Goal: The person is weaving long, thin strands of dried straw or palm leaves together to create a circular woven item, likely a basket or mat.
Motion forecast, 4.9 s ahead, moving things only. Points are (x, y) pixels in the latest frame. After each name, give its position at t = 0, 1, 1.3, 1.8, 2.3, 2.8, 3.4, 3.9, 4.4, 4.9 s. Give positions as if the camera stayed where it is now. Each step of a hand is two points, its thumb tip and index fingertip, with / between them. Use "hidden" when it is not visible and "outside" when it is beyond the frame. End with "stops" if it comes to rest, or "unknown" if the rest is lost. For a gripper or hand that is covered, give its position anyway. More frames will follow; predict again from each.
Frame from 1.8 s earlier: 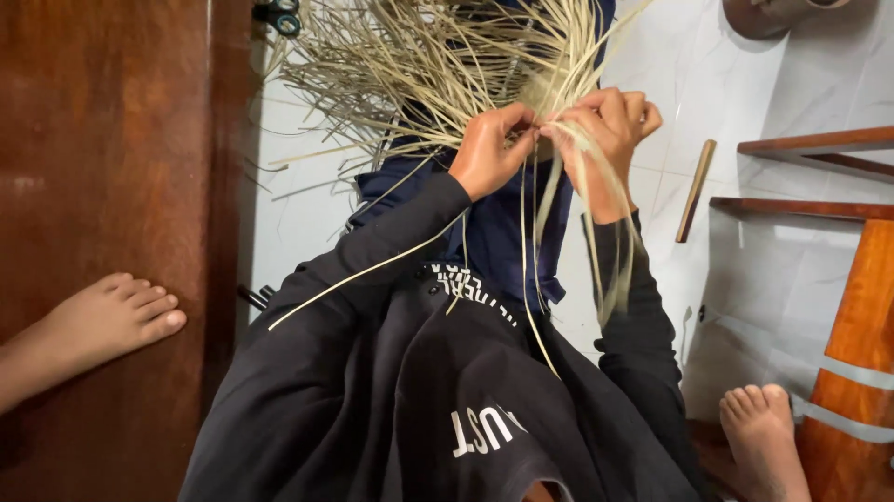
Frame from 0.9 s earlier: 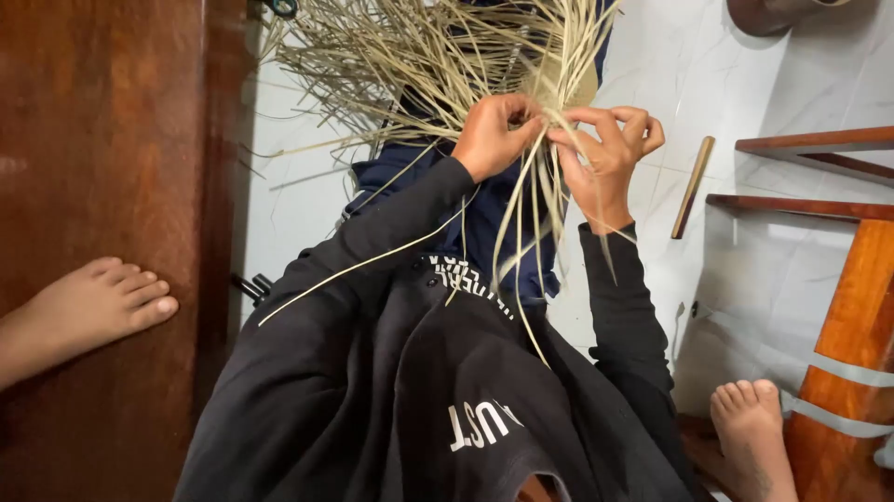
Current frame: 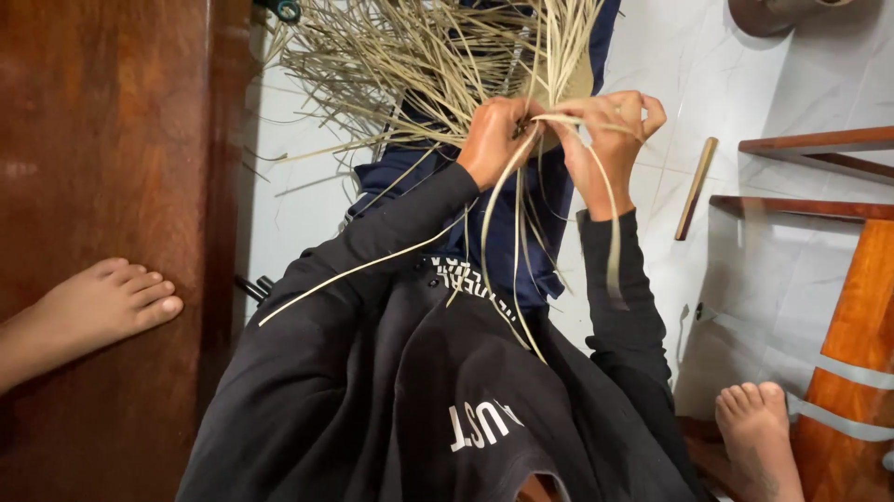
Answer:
partly woven straw basket with loose strands: (496, 67) (498, 65) (502, 72) (502, 76) (521, 83) (515, 68) (622, 54) (608, 41) (541, 61) (522, 59)
left hand: (535, 129)/(537, 126) (549, 136)/(552, 126) (554, 125)/(549, 120) (556, 129)/(548, 129) (560, 129)/(556, 135) (538, 95)/(534, 101) (381, 249)/(382, 216) (513, 105)/(533, 115) (547, 112)/(530, 114) (527, 118)/(528, 117)

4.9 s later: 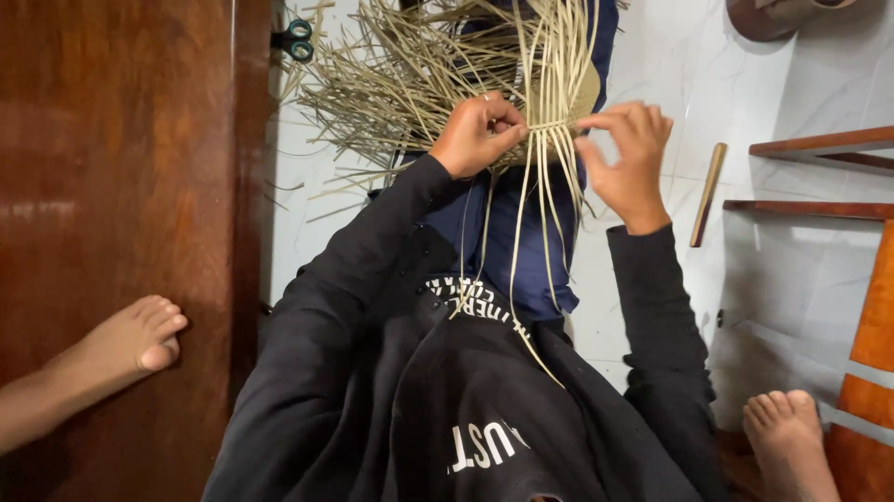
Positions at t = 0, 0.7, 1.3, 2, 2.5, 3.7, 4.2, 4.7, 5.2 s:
partly woven straw basket with loose strands: (503, 84) (479, 87) (488, 90) (490, 90) (487, 91) (482, 89) (482, 87) (481, 88) (490, 90)
left hand: (521, 134)/(521, 133) (515, 134)/(517, 136) (521, 137)/(521, 130) (527, 137)/(534, 138) (526, 138)/(535, 135) (528, 138)/(531, 133) (529, 134)/(534, 134) (532, 133)/(533, 135) (532, 135)/(538, 126)
right hand: (578, 141)/(573, 130) (536, 136)/(528, 142) (524, 131)/(530, 130) (526, 130)/(540, 133) (531, 125)/(539, 124) (533, 125)/(539, 124) (540, 136)/(537, 141) (541, 135)/(541, 142) (535, 117)/(547, 112)

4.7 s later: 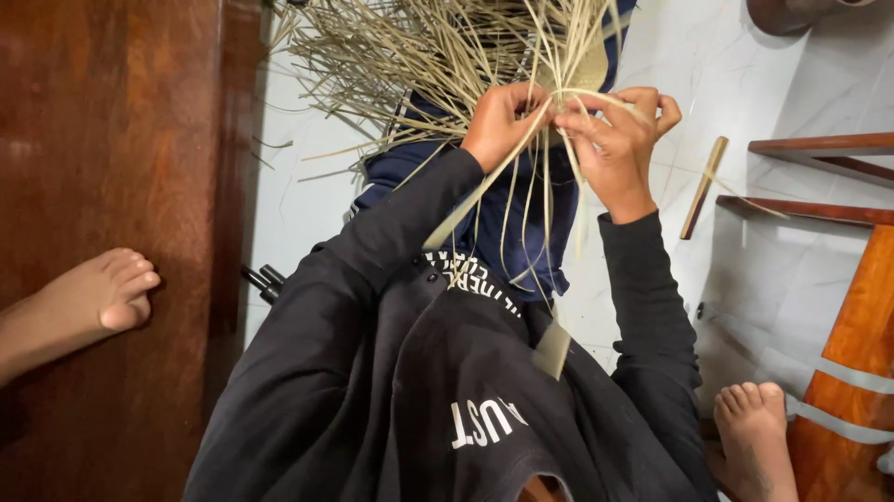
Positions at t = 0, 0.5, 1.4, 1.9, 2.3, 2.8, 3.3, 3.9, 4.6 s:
partly woven straw basket with loose strands: (508, 56) (515, 58) (497, 60) (513, 63) (524, 63) (534, 45) (557, 42) (562, 39) (549, 44)
left hand: (549, 112)/(549, 114) (549, 113)/(556, 104) (552, 113)/(554, 101) (554, 116)/(559, 104) (564, 129)/(565, 114) (598, 111)/(590, 114) (524, 47)/(530, 27) (588, 82)/(571, 75) (550, 96)/(550, 94)
right hand: (559, 114)/(559, 122) (555, 94)/(567, 90) (586, 48)/(586, 54) (562, 123)/(562, 120) (439, 167)/(444, 163) (567, 142)/(554, 149) (596, 113)/(568, 125) (610, 101)/(593, 111) (598, 114)/(580, 123)

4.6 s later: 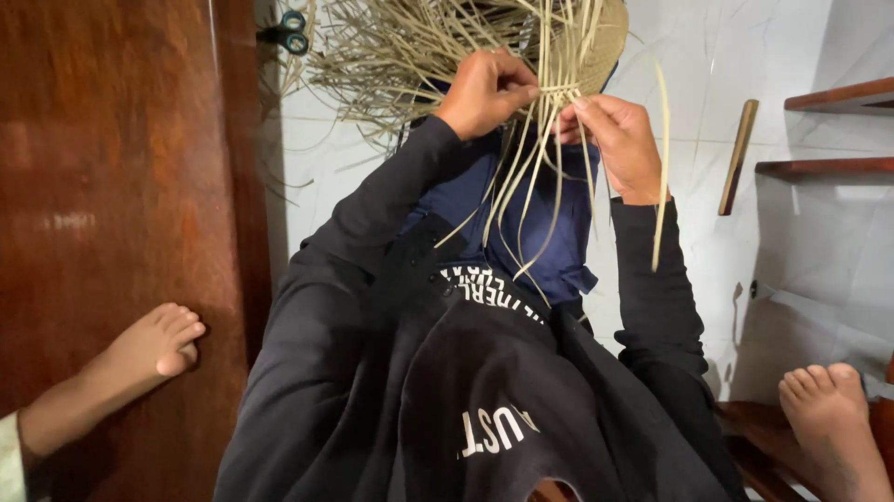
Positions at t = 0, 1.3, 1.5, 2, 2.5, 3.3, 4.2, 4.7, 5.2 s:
partly woven straw basket with loose strands: (520, 45) (507, 42) (507, 40) (501, 35) (494, 37) (493, 41) stops
right hand: (579, 106)/(562, 117) (605, 114)/(590, 100) (545, 116)/(540, 94) (520, 80)/(532, 79) (535, 95)/(527, 101) (531, 83)/(539, 85) (535, 89)/(544, 92) (535, 91)/(558, 82) (544, 81)/(557, 79)

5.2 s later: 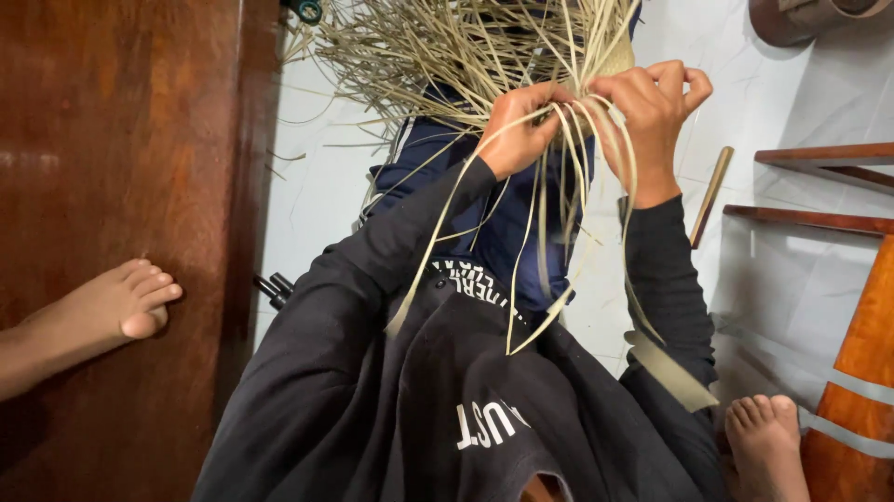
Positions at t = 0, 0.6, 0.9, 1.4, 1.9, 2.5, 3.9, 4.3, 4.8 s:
partly woven straw basket with loose strands: (531, 50) (525, 48) (528, 62) (531, 79) (526, 63) (529, 59) (530, 38) (549, 68) (533, 54)
left hand: (561, 111)/(570, 102) (556, 104)/(557, 108) (559, 128)/(564, 110) (564, 106)/(555, 118) (569, 131)/(562, 126) (573, 114)/(573, 99) (570, 133)/(558, 133) (561, 118)/(556, 136) (573, 136)/(572, 127)
right hand: (573, 91)/(587, 91) (580, 98)/(585, 101) (574, 100)/(578, 92) (568, 140)/(568, 146) (753, 394)/(756, 401) (625, 133)/(630, 125) (575, 127)/(577, 129) (431, 214)/(440, 213) (585, 135)/(581, 163)

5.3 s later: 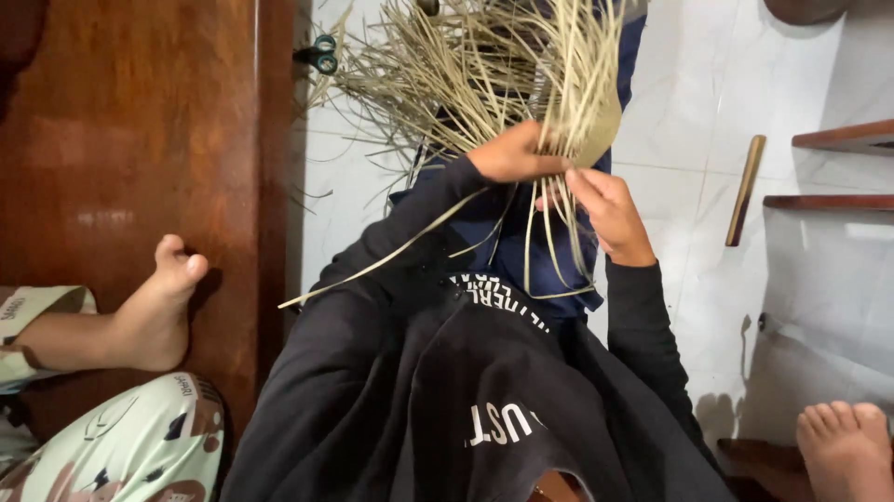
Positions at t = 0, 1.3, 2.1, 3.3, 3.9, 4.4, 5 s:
left hand: (563, 171)/(556, 174) (530, 156)/(529, 156) (527, 161)/(527, 161) (528, 159)/(533, 154) (537, 159)/(530, 152) (533, 149)/(531, 154) (543, 158)/(545, 154)
right hand: (572, 171)/(556, 191) (568, 167)/(565, 184) (565, 167)/(560, 185) (533, 150)/(543, 146) (542, 140)/(545, 148) (540, 150)/(539, 155) (542, 147)/(553, 157)

